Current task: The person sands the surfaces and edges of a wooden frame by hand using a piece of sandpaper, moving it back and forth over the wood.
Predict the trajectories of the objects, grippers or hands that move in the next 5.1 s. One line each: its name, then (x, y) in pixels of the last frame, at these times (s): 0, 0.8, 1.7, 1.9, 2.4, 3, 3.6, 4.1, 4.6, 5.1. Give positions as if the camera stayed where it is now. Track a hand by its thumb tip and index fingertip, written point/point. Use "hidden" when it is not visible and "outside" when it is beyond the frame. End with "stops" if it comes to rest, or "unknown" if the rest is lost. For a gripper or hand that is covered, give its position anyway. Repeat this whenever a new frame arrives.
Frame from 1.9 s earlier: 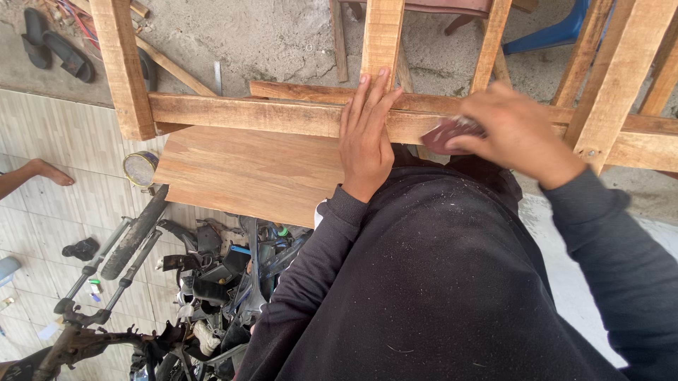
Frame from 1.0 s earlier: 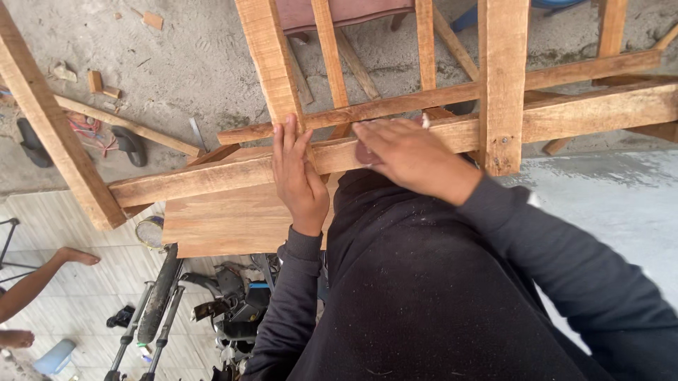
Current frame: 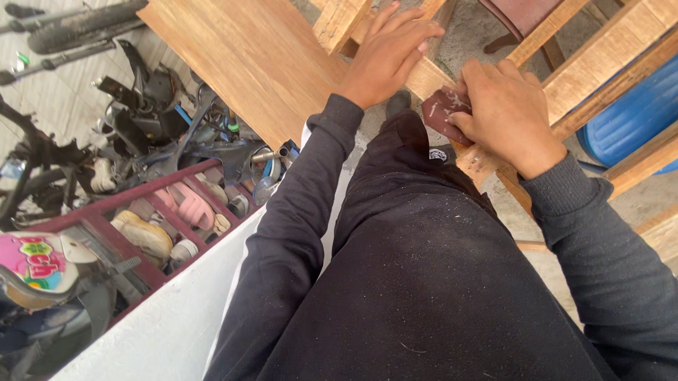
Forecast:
maroon sandpaper piece: (447, 114) (408, 93) (509, 123) (525, 127) (561, 201) (524, 207) (511, 190) (515, 176) (527, 190) (513, 178)
left hand: (423, 44)/(436, 32) (423, 51)/(443, 37) (476, 95)/(496, 75) (498, 109)/(519, 86) (562, 126)/(574, 79) (546, 129)/(572, 90) (529, 128)/(571, 89) (528, 130)/(571, 103) (539, 129)/(588, 105) (539, 131)/(585, 108)
right hand: (455, 120)/(467, 94) (417, 96)/(424, 95) (493, 141)/(516, 98) (514, 146)/(549, 116) (558, 206)/(564, 173) (534, 210)/(551, 203) (518, 199)/(535, 196) (502, 189)/(540, 139) (521, 192)/(561, 142) (498, 190)/(542, 133)

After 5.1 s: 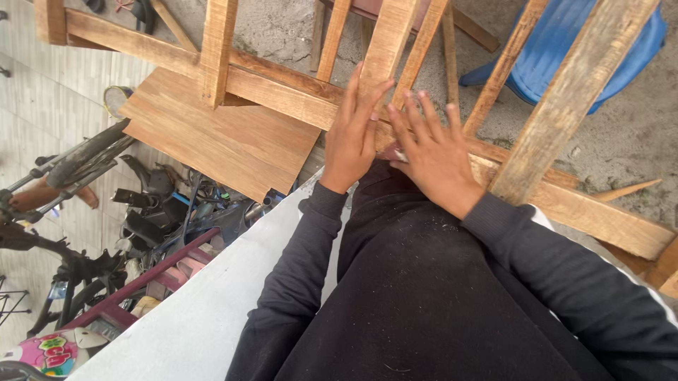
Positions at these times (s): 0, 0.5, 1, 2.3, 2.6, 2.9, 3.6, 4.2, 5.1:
maroon sandpaper piece: (394, 153) (407, 157) (445, 152) (430, 155) (451, 171) (450, 190) (435, 151) (433, 176) (409, 174)
left hand: (376, 109)/(391, 78) (381, 117)/(388, 82) (392, 144)/(400, 116) (377, 124)/(394, 103) (376, 124)/(394, 99) (384, 121)/(401, 98) (376, 123)/(396, 101) (377, 123)/(397, 104) (380, 130)/(403, 114)
right hand: (391, 168)/(394, 108) (408, 172)/(411, 156) (443, 155)/(451, 147) (413, 179)/(427, 129) (433, 185)/(456, 137) (433, 202)/(463, 153) (436, 163)/(445, 134) (442, 193)/(448, 176) (410, 164)/(430, 168)

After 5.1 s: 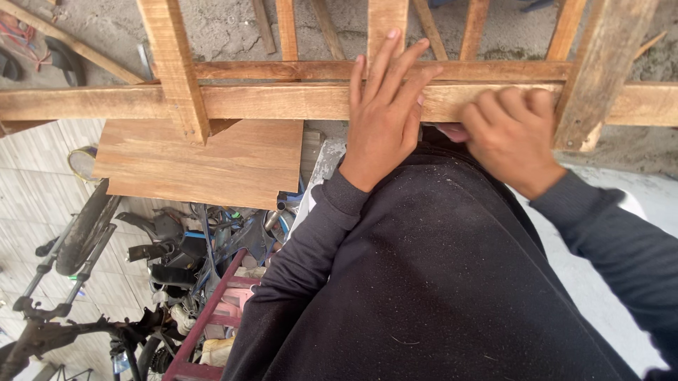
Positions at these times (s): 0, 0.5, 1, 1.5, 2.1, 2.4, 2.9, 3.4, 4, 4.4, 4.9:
maroon sandpaper piece: (453, 131) (437, 135) (475, 121) (481, 95) (459, 114) (494, 122) (573, 110) (612, 96) (643, 113) (646, 112) (637, 120)
left hand: (413, 96)/(438, 67) (416, 87)/(437, 59) (417, 84)/(435, 60) (414, 84)/(436, 57) (404, 88)/(436, 48) (407, 88)/(437, 44) (462, 93)/(472, 60) (532, 71)/(518, 54) (655, 52)/outside (644, 55)/outside (638, 68)/(674, 18)
right hand: (451, 120)/(477, 117) (443, 132)/(457, 127) (476, 133)/(490, 101) (489, 84)/(474, 58) (445, 122)/(464, 71) (475, 146)/(480, 88) (536, 130)/(562, 47) (627, 80)/(633, 55) (640, 135)/(652, 86) (634, 136)/(628, 48) (623, 151)/(604, 60)

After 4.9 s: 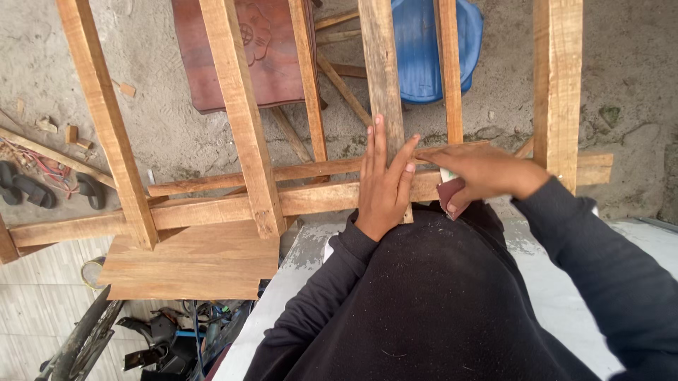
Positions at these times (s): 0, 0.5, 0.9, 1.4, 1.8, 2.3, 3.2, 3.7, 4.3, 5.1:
maroon sandpaper piece: (452, 192) (451, 176) (450, 189) (447, 190) (440, 195) (440, 196) (468, 193) (442, 195) (443, 189) (468, 190)
left hand: (407, 164)/(414, 135) (408, 160)/(416, 134) (411, 159)/(418, 134) (410, 158)/(417, 133) (410, 158)/(419, 132) (411, 159)/(419, 134) (412, 158)/(419, 136) (390, 162)/(387, 134) (398, 166)/(385, 137) (391, 189)/(387, 156)
right hand: (449, 214)/(419, 155) (453, 193)/(449, 164) (447, 185)/(453, 171) (445, 188)/(449, 170) (450, 180)/(450, 175) (436, 200)/(445, 175) (450, 194)/(465, 174) (439, 198)/(439, 174) (436, 195)/(446, 170) (455, 197)/(471, 175)

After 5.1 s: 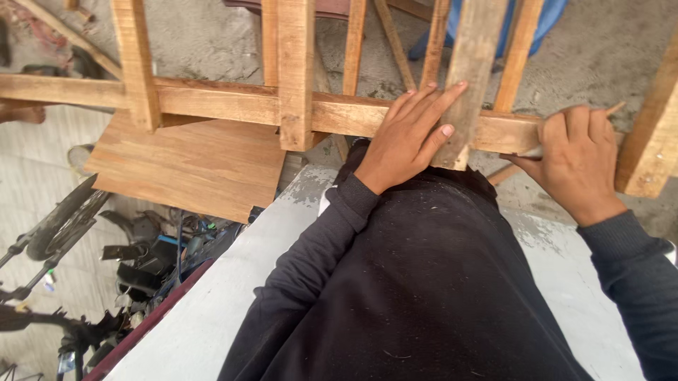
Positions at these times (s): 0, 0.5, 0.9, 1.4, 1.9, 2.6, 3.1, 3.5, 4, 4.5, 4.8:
maroon sandpaper piece: (527, 155) (520, 149) (533, 153) (485, 107) (580, 112) (637, 68) (646, 56) outside outside outside outside
left hand: (451, 126)/(461, 83) (435, 121)/(445, 79) (459, 130)/(462, 76) (479, 98)/(487, 57) (478, 94)/(487, 58) (664, 146)/(619, 111) (675, 108)/(625, 95) (670, 108)/(628, 102) outside/(663, 27) outside outside
right hand: (506, 160)/(538, 136) (505, 158)/(537, 133) (513, 169)/(550, 133) (508, 132)/(513, 115) (576, 181)/(589, 125) (652, 45)/outside (654, 38)/(668, 20) outside outside outside outside

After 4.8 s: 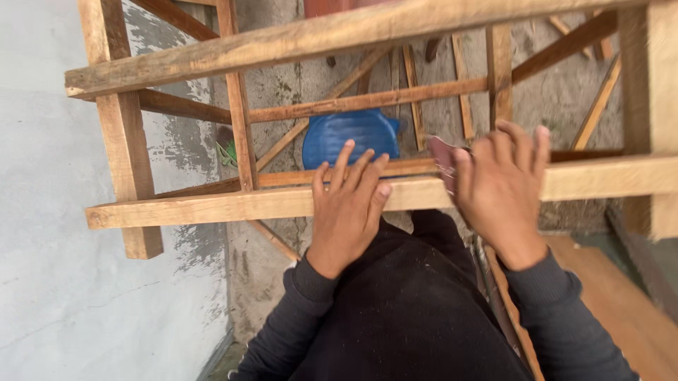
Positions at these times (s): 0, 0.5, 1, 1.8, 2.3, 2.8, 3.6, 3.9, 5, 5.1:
maroon sandpaper piece: (445, 164) (505, 155) (604, 140) (666, 114) (639, 111) (667, 95) outside outside outside outside
left hand: (383, 187)/(382, 160) (468, 183)/(463, 161) (566, 171)/(547, 142) outside/(633, 122) (673, 139)/(622, 120) outside/(623, 116) outside outside outside outside
right hand: (457, 152)/(474, 156) (523, 145)/(532, 144) (621, 129)/(630, 131) (655, 103)/(650, 86) (639, 102)/(632, 77) (676, 95)/(666, 76) outside outside outside outside

